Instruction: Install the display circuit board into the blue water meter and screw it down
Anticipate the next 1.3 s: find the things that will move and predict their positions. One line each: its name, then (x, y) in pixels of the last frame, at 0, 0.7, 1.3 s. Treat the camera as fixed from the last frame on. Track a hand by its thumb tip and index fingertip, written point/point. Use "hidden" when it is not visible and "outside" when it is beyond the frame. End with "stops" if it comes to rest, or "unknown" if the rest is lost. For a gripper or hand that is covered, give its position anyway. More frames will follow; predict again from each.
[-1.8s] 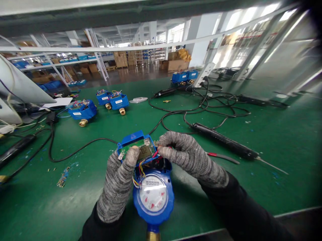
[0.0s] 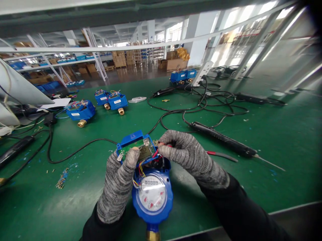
left hand: (138, 150)/(140, 148) (131, 152)/(138, 151) (123, 155)/(129, 146)

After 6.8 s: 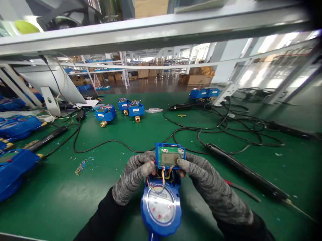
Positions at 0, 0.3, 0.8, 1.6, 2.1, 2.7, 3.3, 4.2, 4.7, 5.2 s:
display circuit board in blue holder: (170, 156) (168, 154) (171, 152) (170, 151) (172, 153) (174, 154) (172, 154) (176, 153) stops
left hand: (156, 164)/(156, 175) (151, 161)/(154, 168) (151, 170)/(148, 167) (155, 174)/(150, 171) (156, 168)/(157, 169) (159, 168)/(158, 170) (158, 166)/(156, 170) (161, 171)/(160, 170) (162, 168)/(160, 171) (163, 167)/(160, 171)
right hand: (178, 163)/(169, 151) (176, 159)/(166, 148) (178, 159)/(170, 148) (177, 158)/(171, 149) (179, 157)/(173, 152) (181, 158)/(175, 148) (181, 157)/(174, 147) (187, 157)/(175, 156) (187, 159)/(175, 157) (185, 161)/(177, 158)

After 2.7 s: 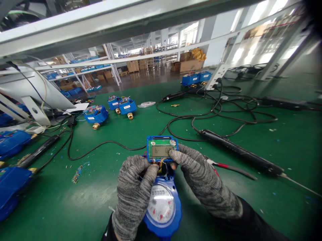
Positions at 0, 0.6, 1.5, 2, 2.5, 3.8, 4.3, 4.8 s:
left hand: (151, 166)/(150, 167) (150, 163)/(149, 167) (151, 169)/(150, 168) (152, 166)/(151, 169) (153, 164)/(152, 169) (153, 167)/(151, 169) (156, 164)/(153, 169) (158, 164)/(155, 169)
right hand: (170, 153)/(164, 143) (170, 152)/(162, 142) (174, 152)/(163, 151) (174, 154)/(163, 153) (172, 156)/(165, 154) (172, 158)/(165, 156) (170, 159)/(167, 153) (168, 160)/(165, 152)

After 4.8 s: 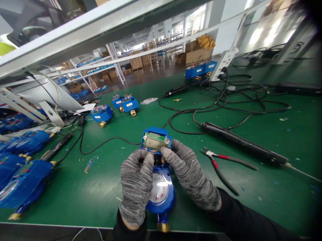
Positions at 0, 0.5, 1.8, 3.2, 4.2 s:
display circuit board in blue holder: (156, 141) (157, 142) (156, 141) (154, 146) (154, 149)
left hand: (153, 153)/(151, 158) (153, 155)/(151, 159) (152, 156)/(149, 158) (161, 170)/(149, 130) (158, 163)/(151, 137)
right hand: (161, 149)/(158, 143) (162, 149)/(157, 140) (161, 148)/(156, 143) (162, 149)/(155, 137) (162, 151)/(155, 139)

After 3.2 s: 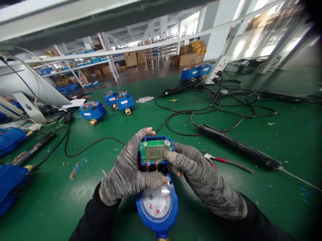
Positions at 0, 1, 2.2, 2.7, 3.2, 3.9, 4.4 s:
left hand: (164, 179)/(150, 132) (160, 170)/(153, 140) (157, 172)/(148, 142) (158, 168)/(146, 141) (158, 168)/(147, 140) (159, 169)/(147, 141) (159, 174)/(149, 140)
right hand: (166, 155)/(158, 141) (167, 157)/(158, 143) (164, 167)/(163, 166) (164, 165)/(160, 164) (164, 163)/(162, 162) (162, 167)/(157, 165) (152, 176)/(155, 139)

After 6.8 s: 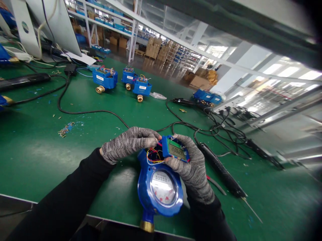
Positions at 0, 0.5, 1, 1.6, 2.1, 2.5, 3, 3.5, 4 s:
left hand: (158, 143)/(163, 142) (147, 147)/(147, 138) (147, 167)/(152, 156) (159, 164)/(156, 159) (155, 175)/(158, 174) (163, 193)/(174, 193) (147, 182)/(160, 182) (159, 177)/(161, 176) (162, 170)/(156, 172)

